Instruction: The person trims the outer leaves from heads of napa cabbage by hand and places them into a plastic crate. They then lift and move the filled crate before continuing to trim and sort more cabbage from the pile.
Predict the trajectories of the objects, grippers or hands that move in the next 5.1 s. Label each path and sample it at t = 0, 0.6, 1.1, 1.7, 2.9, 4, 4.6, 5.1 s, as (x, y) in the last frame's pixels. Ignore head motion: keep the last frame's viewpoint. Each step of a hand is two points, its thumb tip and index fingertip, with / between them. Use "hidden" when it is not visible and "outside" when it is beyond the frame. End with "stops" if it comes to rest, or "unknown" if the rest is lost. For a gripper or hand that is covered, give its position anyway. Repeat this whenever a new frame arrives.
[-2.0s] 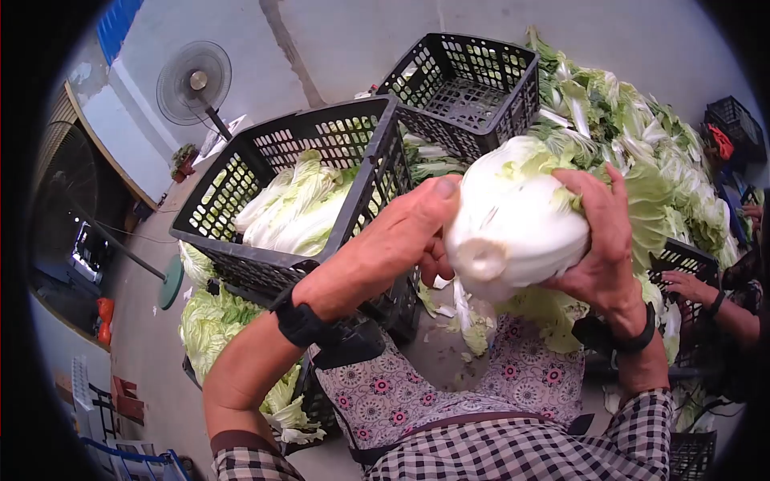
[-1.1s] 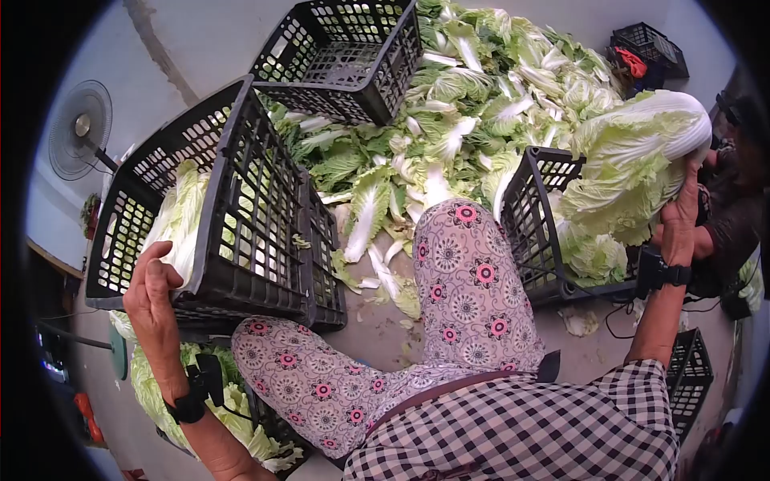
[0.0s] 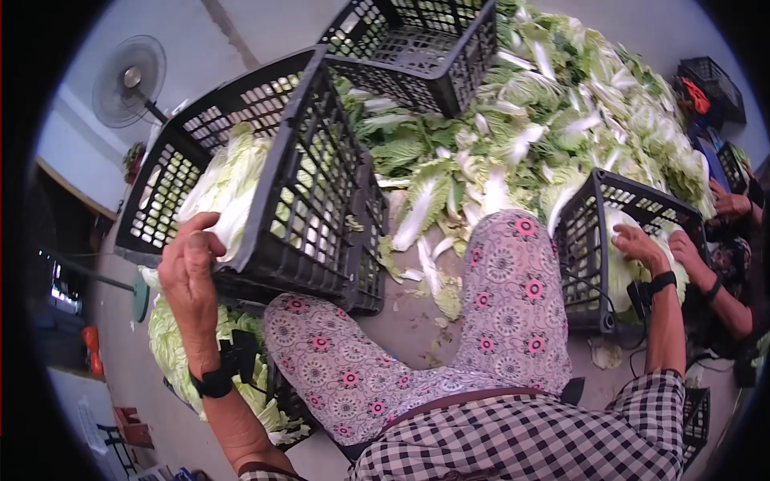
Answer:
black plastic crate: (253, 186) (253, 186) (253, 186) (245, 200) (260, 202) (283, 196) (343, 200) (338, 190)
napa cabbage: (231, 186) (231, 186) (231, 186) (223, 187) (234, 186) (241, 191) (315, 172) (316, 184)
napa cabbage: hidden (259, 194) (259, 194) (251, 203) (270, 192) (311, 177) (412, 165) (406, 184)
napa cabbage: (184, 194) (184, 194) (184, 194) (175, 200) (192, 189) (198, 203) (257, 191) (242, 196)
left hand: (194, 230)/(212, 220) (201, 236)/(204, 224) (157, 247)/(152, 233) (155, 251)/(160, 253) (131, 229)/(130, 232) (104, 251)/(112, 242) (143, 251)/(148, 223) (114, 285)/(138, 293)
right hand: (614, 240)/(615, 229) (641, 177)/(638, 162) (452, 137)/(446, 102) (249, 198)/(259, 182) (277, 245)/(264, 226) (425, 208)/(436, 182) (539, 195)/(538, 178) (559, 221)/(554, 212)

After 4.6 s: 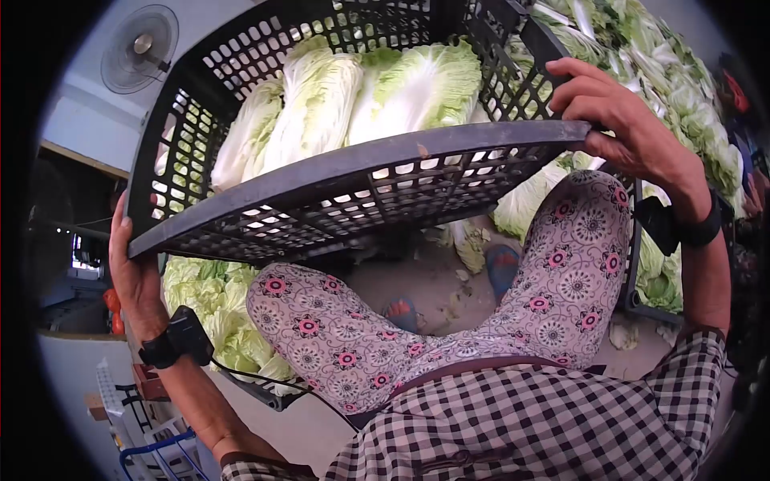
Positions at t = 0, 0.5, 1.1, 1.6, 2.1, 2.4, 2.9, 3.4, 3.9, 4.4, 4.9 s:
black plastic crate: (349, 138) (325, 138) (339, 132) (471, 115) (479, 118) (487, 113) (507, 75) (457, 59) (443, 40) (458, 39) (486, 55)
napa cabbage: (310, 108) (297, 125) (324, 117) (457, 76) (465, 51) (465, 51) (465, 51) (465, 51) (464, 66) (489, 15) (719, 86)
napa cabbage: (421, 94) (409, 113) (439, 129) (535, 115) (540, 102) stops
napa cabbage: (244, 135) (218, 145) (235, 127) (375, 64) (380, 48) stops
small napa cabbage: hidden (248, 167) (264, 154) (401, 85) (402, 88) stops
left hand: (124, 220)/(131, 188) (92, 265)/(116, 268) (89, 251)/(120, 258) (287, 40)/(302, 64) (323, 5)/(334, 20) (341, 8)/(346, 26) (314, 15)/(326, 48) (300, 36)/(310, 71) (302, 17)/(311, 61) (313, 11)/(322, 61) (326, 1)/(335, 48)
right hand: (579, 141)/(579, 120) (600, 178)/(596, 165) (587, 215)/(584, 192) (634, 176)/(619, 138) (741, 357)/(749, 293) unknown

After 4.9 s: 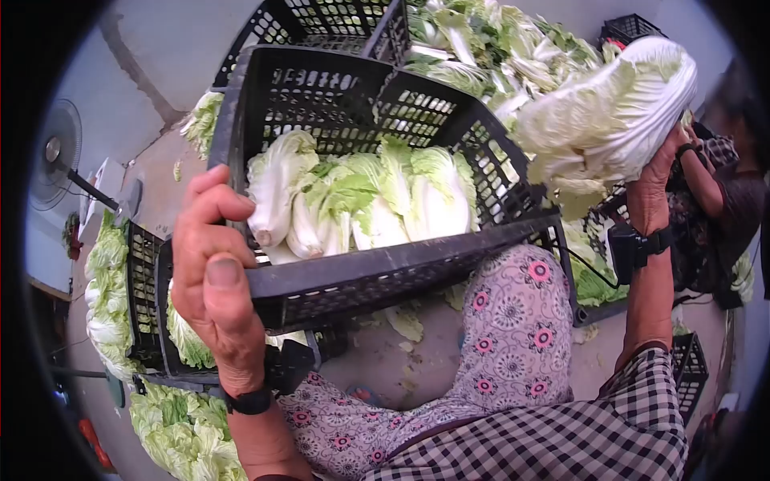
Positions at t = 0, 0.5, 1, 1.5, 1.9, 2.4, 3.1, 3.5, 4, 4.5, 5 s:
black plastic crate: (373, 192) (400, 195) (385, 184) (367, 190) (340, 165) (357, 179) (340, 163) (340, 159) (309, 150) (324, 154) (398, 193)
napa cabbage: (614, 114) (621, 211) (583, 223) hidden hidden hidden hidden hidden hidden hidden hidden
napa cabbage: (439, 195) (439, 195) (439, 195) (439, 195) (439, 195) (429, 185) (409, 117) (399, 174) (368, 175) (382, 86) (572, 94)
left hand: (227, 260)/(244, 262) (224, 250)/(237, 263) (225, 259)/(233, 270) (231, 267)/(243, 266) (221, 279)/(238, 270) (211, 281)/(226, 280) (215, 285)/(229, 282) (223, 272)/(240, 267) (217, 277)/(236, 265) (216, 273)/(237, 264) (224, 267)/(239, 263)
right hand: (678, 111)/(649, 87) (655, 221)/(636, 215) (622, 185)/(620, 183) (491, 180)/(462, 142) (472, 212)/(410, 188) (468, 211)/(429, 185) (447, 131)/(442, 101) (427, 185)/(423, 150) (380, 195)/(366, 160) (415, 97)/(422, 66) (648, 84)/(613, 60)

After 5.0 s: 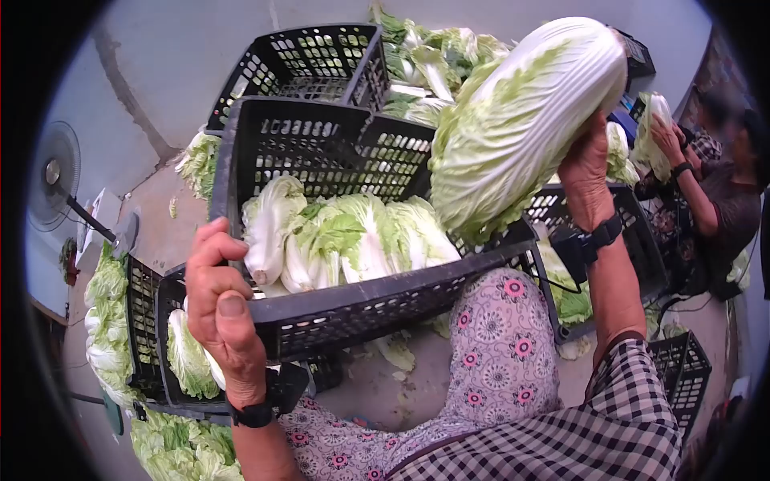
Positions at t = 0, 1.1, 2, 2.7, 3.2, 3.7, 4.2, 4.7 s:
black plastic crate: (367, 234) (390, 236) (331, 215) (282, 216) (292, 215) (299, 225) (320, 232) (337, 234)
napa cabbage: (527, 126) (592, 237) hidden (647, 143) stops
napa cabbage: (272, 228) (272, 228) (272, 228) (268, 222) (268, 223) (292, 144) (277, 246) (283, 228)
left hand: (232, 295)/(242, 294) (220, 294)/(228, 304) (237, 298)/(245, 298) (225, 324)/(240, 300) (226, 325)/(242, 302) (227, 310)/(240, 300) (238, 297)/(244, 295) (236, 300)/(243, 295)
right hand: (600, 102)/(570, 83) (629, 232)/(619, 237) (397, 133)/(388, 116) (272, 274)/(253, 262) (281, 257)/(259, 233) (311, 67)/(312, 48) (273, 247)/(255, 168) (303, 251)/(274, 166)

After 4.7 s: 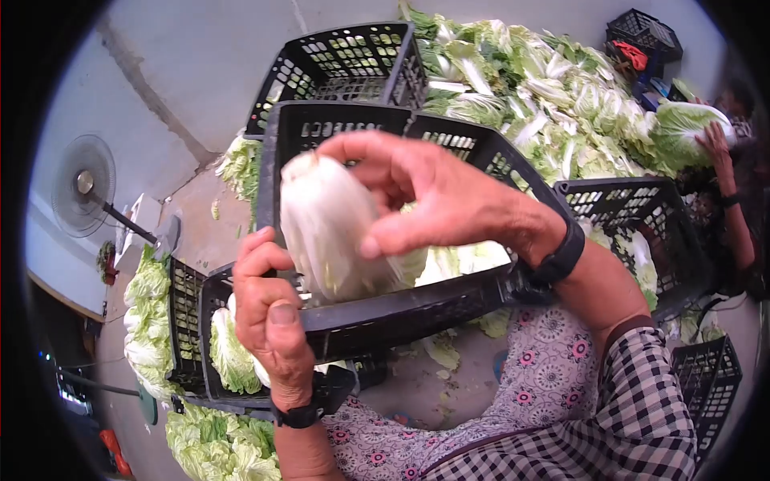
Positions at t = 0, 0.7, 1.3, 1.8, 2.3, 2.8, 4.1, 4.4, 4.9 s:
black plastic crate: (397, 234) (445, 237) (427, 222) (374, 213) (366, 209) (376, 211) (451, 248) (449, 246) (414, 236)
napa cabbage: (334, 228) (638, 211) (613, 243) hidden hidden hidden hidden hidden hidden
small napa cabbage: (352, 259) (352, 259) (352, 259) (352, 259) (355, 255) (390, 155) (643, 206) (615, 240) hidden
left hand: (289, 306)/(295, 300) (279, 296)/(283, 303) (280, 305)/(287, 307) (285, 314)/(296, 304) (276, 332)/(291, 308) (284, 317)/(288, 310) (283, 301)/(287, 301) (288, 299)/(293, 300) (289, 308)/(288, 308)
right hand: (364, 254)/(326, 165) (676, 199)/(667, 194) (652, 184)/(648, 184) (391, 212)/(354, 193) (374, 270)/(345, 270) (400, 123)/(400, 110) (680, 196)/(676, 195) (666, 219)/(667, 221) (598, 117)/(596, 99)

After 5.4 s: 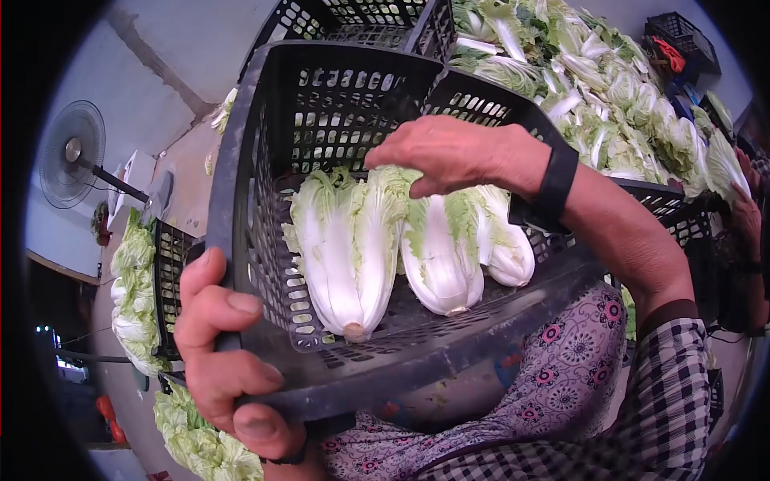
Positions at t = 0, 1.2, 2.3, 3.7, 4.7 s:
black plastic crate: (397, 228) (372, 224) (427, 244) (487, 244) (397, 223)
napa cabbage: (349, 250) (356, 233) (516, 126) (649, 249) hidden
left hand: (254, 431)/(259, 379) (218, 399)/(235, 368) (260, 411)/(272, 351) (248, 389)/(255, 352) (247, 426)/(250, 371)
right hand: (418, 189)/(376, 161) (373, 322)/(332, 311) (606, 58)/(582, 38) (699, 216)/(695, 218) (450, 251)/(408, 250)

